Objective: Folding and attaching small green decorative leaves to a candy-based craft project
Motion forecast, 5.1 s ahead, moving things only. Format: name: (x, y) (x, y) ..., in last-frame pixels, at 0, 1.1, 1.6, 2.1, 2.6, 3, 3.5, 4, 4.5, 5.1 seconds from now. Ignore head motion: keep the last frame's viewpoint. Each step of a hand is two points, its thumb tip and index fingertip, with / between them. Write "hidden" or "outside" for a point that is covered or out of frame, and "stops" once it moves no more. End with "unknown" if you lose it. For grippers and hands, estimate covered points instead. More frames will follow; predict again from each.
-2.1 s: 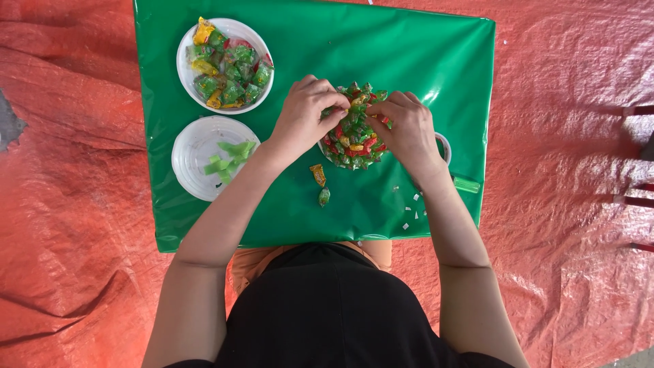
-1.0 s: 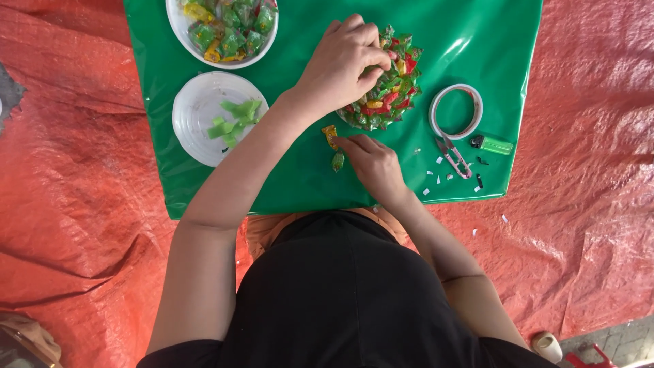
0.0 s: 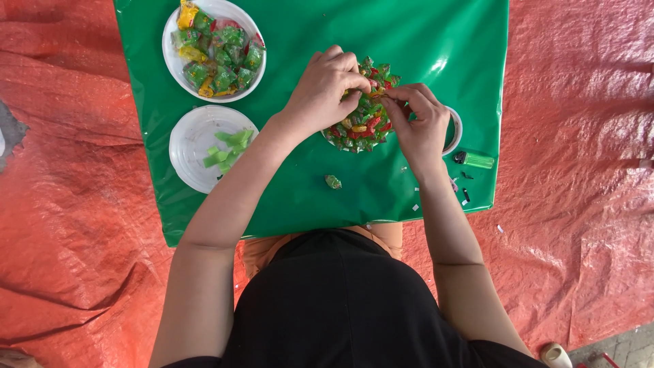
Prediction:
left hand: (359, 89)/(364, 91) (358, 105)/(359, 101) (372, 112)/(367, 102) (371, 112)/(369, 100) (358, 97)/(358, 96) (345, 111)/(351, 95) (331, 108)/(331, 90) (317, 121)/(307, 84) (312, 130)/(299, 91) (318, 150)/(299, 115)
right hand: (382, 98)/(384, 96) (374, 96)/(381, 97) (375, 94)/(381, 94) (377, 94)/(383, 94) (374, 93)/(377, 90) (382, 98)/(382, 90) (386, 106)/(390, 101) (376, 98)/(380, 92) (423, 105)/(423, 100) (423, 112)/(429, 88)

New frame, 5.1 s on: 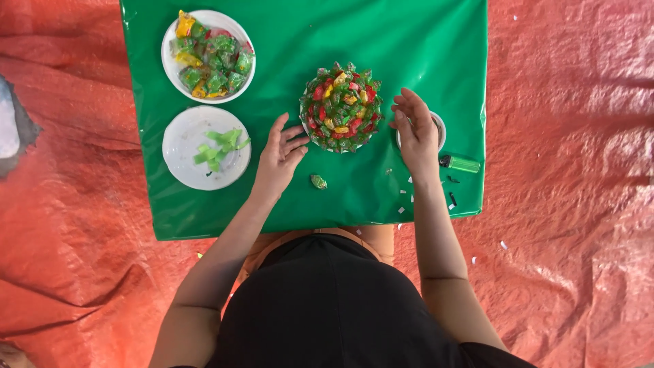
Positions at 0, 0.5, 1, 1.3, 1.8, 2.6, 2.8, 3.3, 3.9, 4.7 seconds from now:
yellow wrapped candy: (349, 99) (349, 99) (344, 99) (341, 98) (336, 96) (337, 92) stops
left hand: (301, 150)/(283, 116) (301, 154)/(287, 122) (310, 172)/(308, 155) (302, 164)/(298, 147) (312, 129)/(310, 112) (340, 98)/(340, 93) (344, 94)/(340, 92) (304, 90)/(303, 81) (304, 138)/(284, 108) (291, 76)/(283, 59)
right hand: (400, 113)/(404, 90) (362, 100)/(363, 89) (349, 102)/(350, 94) (350, 96)/(350, 94) (348, 93)/(347, 93) (363, 101)/(362, 96) (359, 129)/(358, 126) (369, 123)/(372, 119) (400, 98)/(403, 75) (364, 156)/(385, 125)

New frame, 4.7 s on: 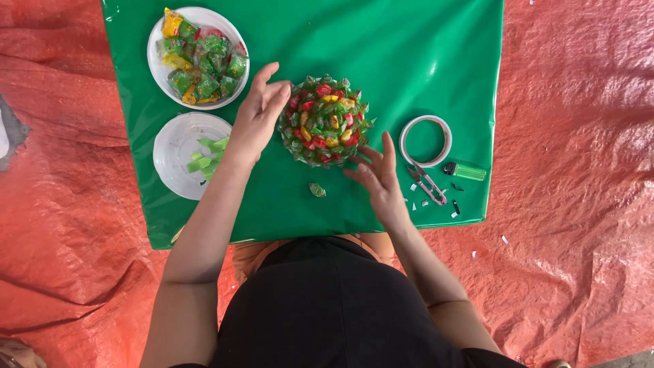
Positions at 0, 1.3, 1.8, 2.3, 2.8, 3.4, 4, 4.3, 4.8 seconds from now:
yellow wrapped candy: (334, 122) (334, 122) (318, 127) (345, 110) (348, 117) (321, 127) (320, 122) stops
left hand: (285, 88)/(278, 64) (299, 107)/(302, 99) (314, 124)/(317, 115) (312, 123)/(316, 122) (310, 126)/(316, 122) (311, 124)/(315, 115) (313, 124)/(314, 114) (313, 124)/(314, 114) (296, 118)/(297, 106)
right hand: (363, 168)/(387, 134) (361, 125)/(357, 111) (324, 111)/(324, 106) (366, 97)/(365, 97) (367, 107)/(367, 107) (329, 118)/(332, 118) (320, 115)/(322, 118) (319, 115)/(319, 117) (350, 116)/(346, 109)

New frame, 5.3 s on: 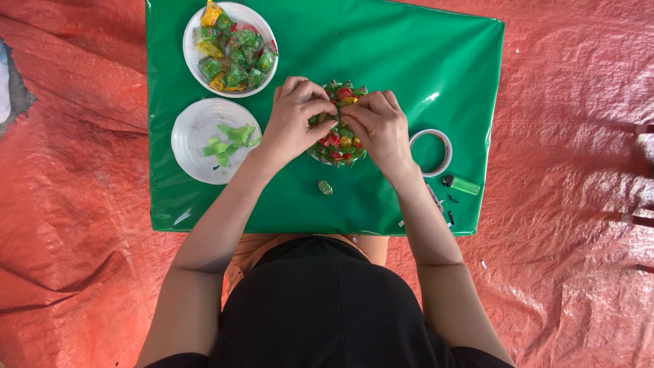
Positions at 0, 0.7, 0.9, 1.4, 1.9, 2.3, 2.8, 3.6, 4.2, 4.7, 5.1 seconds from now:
green wrapped candy: hidden hidden hidden hidden (347, 131) (371, 139) (350, 183) (329, 193) (295, 192) stops
left hand: (333, 122)/(333, 114) (323, 118)/(321, 100) (343, 142)/(341, 98) (349, 139)/(349, 99) (341, 148)/(333, 114) (326, 155)/(314, 126) (345, 195)/(346, 177) (329, 204)/(328, 193) (292, 196)/(295, 182) (316, 194)/(313, 180) (327, 191)/(325, 182)
right hand: (343, 113)/(344, 110) (376, 145)/(376, 138) (368, 161)/(368, 156) (352, 167)/(350, 164) (354, 126)/(351, 126) (385, 132)/(381, 132) (366, 177)/(357, 174) (342, 196)/(335, 190) (322, 192)/(325, 184) (329, 192)/(331, 181) (335, 188)/(333, 177)

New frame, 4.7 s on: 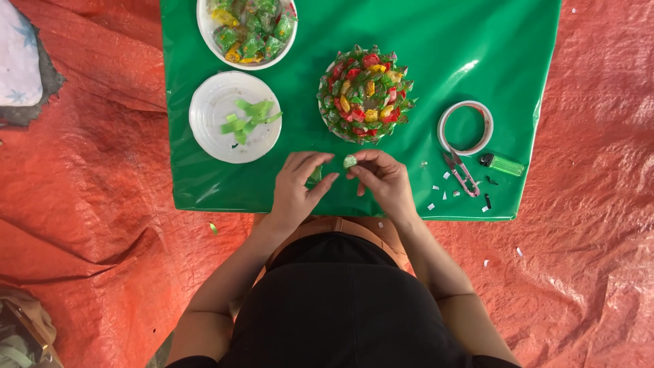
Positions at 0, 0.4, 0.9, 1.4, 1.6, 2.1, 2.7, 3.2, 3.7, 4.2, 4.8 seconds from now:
green wrapped candy: (349, 162) (351, 159) (382, 109) (369, 101) (366, 102) (380, 110) (371, 141) (375, 153) (370, 164) (372, 167) (372, 169)
left hand: (336, 172)/(333, 156) (348, 169)/(346, 159) (351, 143)/(353, 130) (343, 139)/(345, 127) (345, 137)/(346, 127) (363, 134)/(355, 116) (352, 137)/(360, 151) (363, 159)/(364, 161) (359, 164)/(359, 160) (371, 174)/(370, 163) (364, 174)/(369, 155)
right hand: (351, 170)/(352, 158) (357, 165)/(355, 154) (389, 110)/(393, 102) (373, 99)/(377, 97) (371, 98)/(373, 99) (389, 107)/(392, 103) (382, 141)/(382, 138) (387, 152)/(386, 152) (378, 169)/(381, 161) (377, 165)/(376, 167) (378, 168)/(379, 172)

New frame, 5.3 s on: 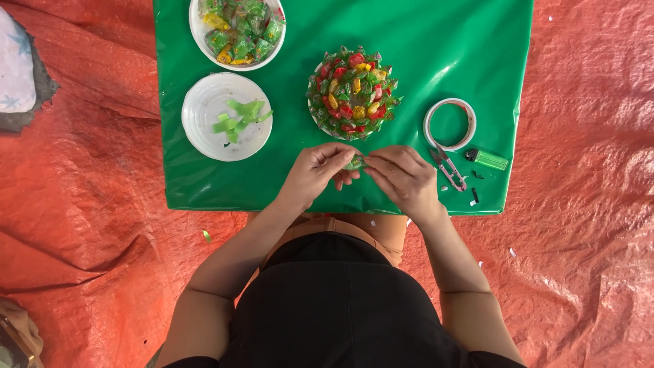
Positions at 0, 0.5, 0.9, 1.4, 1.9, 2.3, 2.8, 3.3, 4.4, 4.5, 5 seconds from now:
green wrapped candy: (355, 163) (353, 169) (352, 172) (350, 172) (342, 171) (305, 170) (305, 170) (305, 170) (305, 170) (305, 170) hidden
green wrapped candy: (273, 30) (273, 30) (273, 30) (273, 30) (273, 30) (273, 30) (276, 28) (275, 22) (288, 162) (288, 160) (281, 161)
left hand: (350, 154)/(358, 156) (352, 162)/(356, 160) (347, 167)/(355, 163) (356, 189)/(353, 161) (344, 178)/(343, 164) (290, 156)/(295, 134) (268, 163)/(264, 151) (267, 163)/(265, 149) (290, 168)/(285, 152) (287, 166)/(285, 161) (218, 78)/(218, 66)
right hand: (366, 166)/(365, 159) (365, 164)/(365, 167) (367, 165)/(366, 166) (363, 179)/(359, 177) (349, 179)/(350, 173) (347, 122)/(341, 108) (287, 35)/(274, 13) (285, 21)/(290, 16) (310, 146)/(306, 137) (303, 150)/(300, 141) (297, 164)/(291, 160)

